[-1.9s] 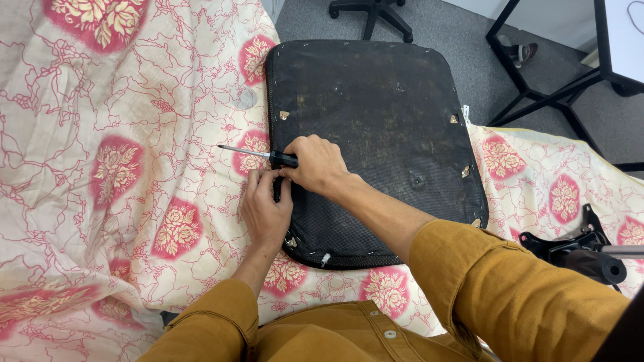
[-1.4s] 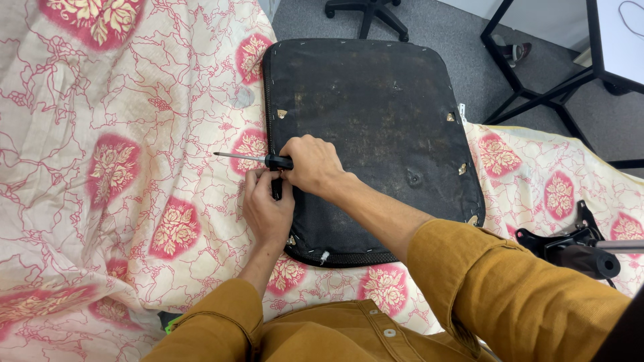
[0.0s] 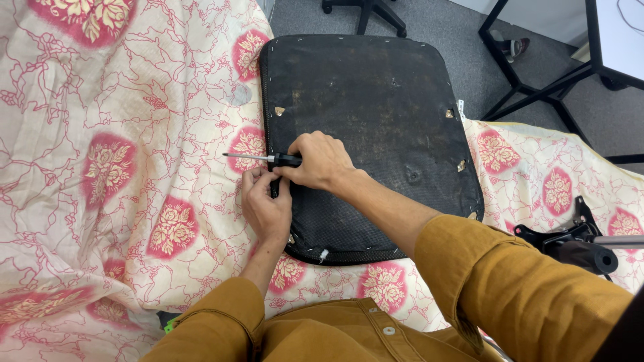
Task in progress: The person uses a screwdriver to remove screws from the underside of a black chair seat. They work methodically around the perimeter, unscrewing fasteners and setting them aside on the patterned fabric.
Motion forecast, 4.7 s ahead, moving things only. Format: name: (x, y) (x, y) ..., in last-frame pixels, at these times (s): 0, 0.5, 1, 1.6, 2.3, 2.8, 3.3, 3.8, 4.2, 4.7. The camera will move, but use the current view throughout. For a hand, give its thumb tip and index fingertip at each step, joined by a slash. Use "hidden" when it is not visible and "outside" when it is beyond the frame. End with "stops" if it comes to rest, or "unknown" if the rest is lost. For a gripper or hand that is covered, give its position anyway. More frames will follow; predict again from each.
black-handled screwdriver: (279, 159) (287, 146) (303, 144) (320, 100) (309, 136) (299, 147) (292, 146) (290, 147) (294, 162) (285, 161)
right hand: (278, 171)/(294, 165) (286, 160)/(301, 149) (315, 144)/(311, 144) (336, 83)/(340, 94) (297, 110)/(316, 117) (282, 130)/(304, 130) (274, 131)/(294, 124) (275, 128)/(278, 108) (268, 126)/(301, 142) (259, 78)/(250, 126)

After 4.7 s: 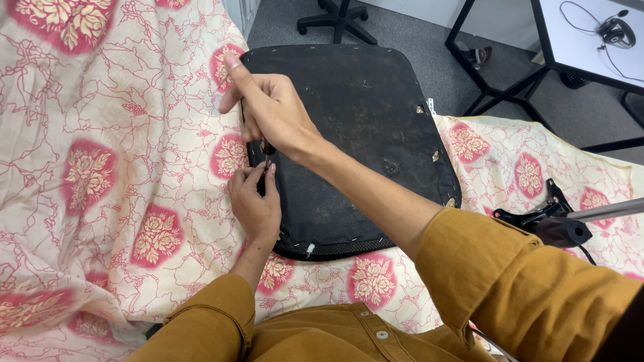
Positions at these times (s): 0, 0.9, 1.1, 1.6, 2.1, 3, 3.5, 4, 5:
black-handled screwdriver: (267, 147) (250, 112) (248, 108) (241, 124) (252, 134) (260, 129) (259, 138) (259, 145) (264, 136)
right hand: (236, 68)/(231, 116) (229, 116)/(224, 115) (218, 101)/(209, 100) (225, 81)/(220, 95) (214, 91)/(213, 93) (244, 60)/(223, 59) (209, 93)/(219, 86) (206, 87)/(209, 98) (232, 82)/(234, 74)

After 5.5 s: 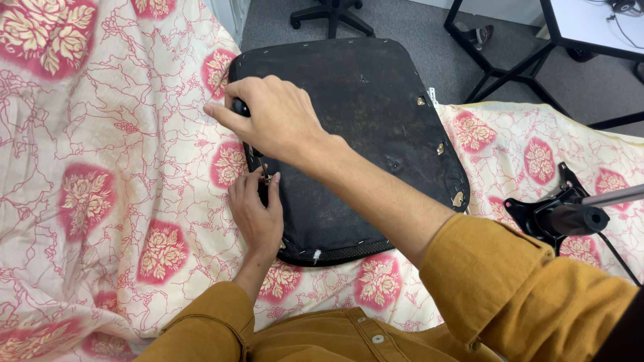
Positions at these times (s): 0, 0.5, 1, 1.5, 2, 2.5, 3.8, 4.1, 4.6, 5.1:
black-handled screwdriver: (257, 149) (230, 131) (251, 145) (263, 165) (249, 115) (263, 150) (264, 149) hidden hidden hidden
left hand: (277, 175)/(263, 169) (269, 173)/(266, 172) (272, 178)/(273, 173) (278, 173)/(266, 167) (284, 147)/(275, 156) (292, 145)/(277, 174) (288, 141)/(279, 168) (296, 148)/(281, 146) (281, 150)/(273, 150) (286, 154)/(257, 145)
right hand: (207, 108)/(236, 116) (215, 102)/(204, 98) (196, 105)/(201, 125) (218, 77)/(205, 95) (219, 97)/(207, 61) (216, 67)/(202, 95) (243, 37)/(219, 112) (248, 77)/(244, 92) (228, 129)/(233, 119) (201, 143)/(238, 143)

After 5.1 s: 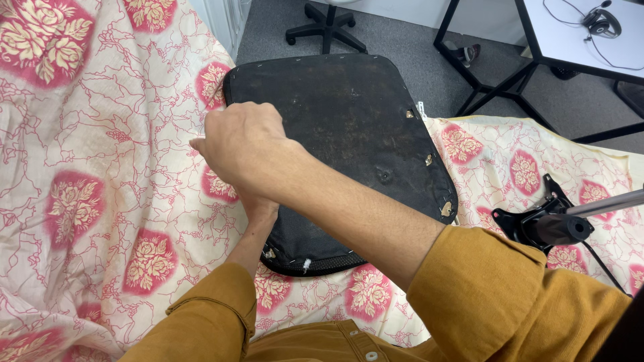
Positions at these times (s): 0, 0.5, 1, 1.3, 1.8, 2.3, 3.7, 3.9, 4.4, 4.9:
black-handled screwdriver: hidden (250, 166) (222, 157) (205, 152) (222, 131) (244, 160) (258, 182) stops
small black plastic bracket: hidden hidden (260, 185) (250, 201) (250, 200) (256, 200) stops
left hand: (279, 163)/(249, 154) (275, 154)/(262, 188) (274, 168)/(257, 163) (266, 189)/(249, 186) (264, 187)/(252, 188) (264, 186)/(258, 187) stops
right hand: (192, 151)/(230, 152) (251, 151)/(241, 154) (220, 160)/(240, 142) (195, 165)/(234, 159) (203, 137)/(201, 132) (220, 106)/(212, 111) (222, 127)/(247, 135) (221, 134)/(250, 140) (247, 173)/(243, 147) (213, 132)/(249, 146)

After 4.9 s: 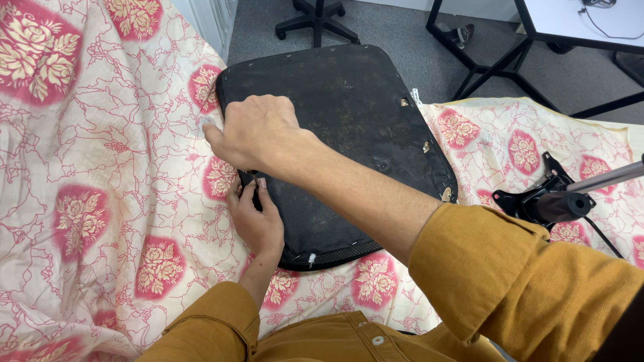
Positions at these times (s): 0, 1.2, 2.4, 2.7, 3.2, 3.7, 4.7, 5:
black-handled screwdriver: (253, 175) (252, 155) (247, 158) (255, 159) (250, 161) (236, 123) (244, 164) (229, 126)
right hand: (209, 130)/(246, 142) (204, 107)/(211, 71) (209, 108)/(194, 69) (216, 118)/(203, 90) (194, 101)/(194, 87) (203, 113)/(185, 82) (223, 116)/(207, 79) (205, 117)/(192, 81)

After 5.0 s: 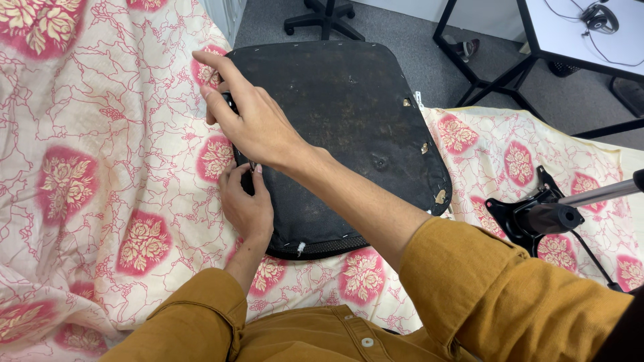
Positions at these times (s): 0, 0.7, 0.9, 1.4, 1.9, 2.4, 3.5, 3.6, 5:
black-handled screwdriver: (231, 105) (253, 167) (252, 151) (249, 168) (252, 151) (255, 143) (239, 114) (238, 117) (248, 137)
right hand: (208, 92)/(198, 55) (213, 97)/(223, 104) (223, 89)/(248, 115) (225, 139)/(215, 128) (234, 115)/(242, 106) (222, 95)/(265, 126) (195, 95)/(210, 129) (196, 98)/(211, 133) (212, 75)/(222, 97)

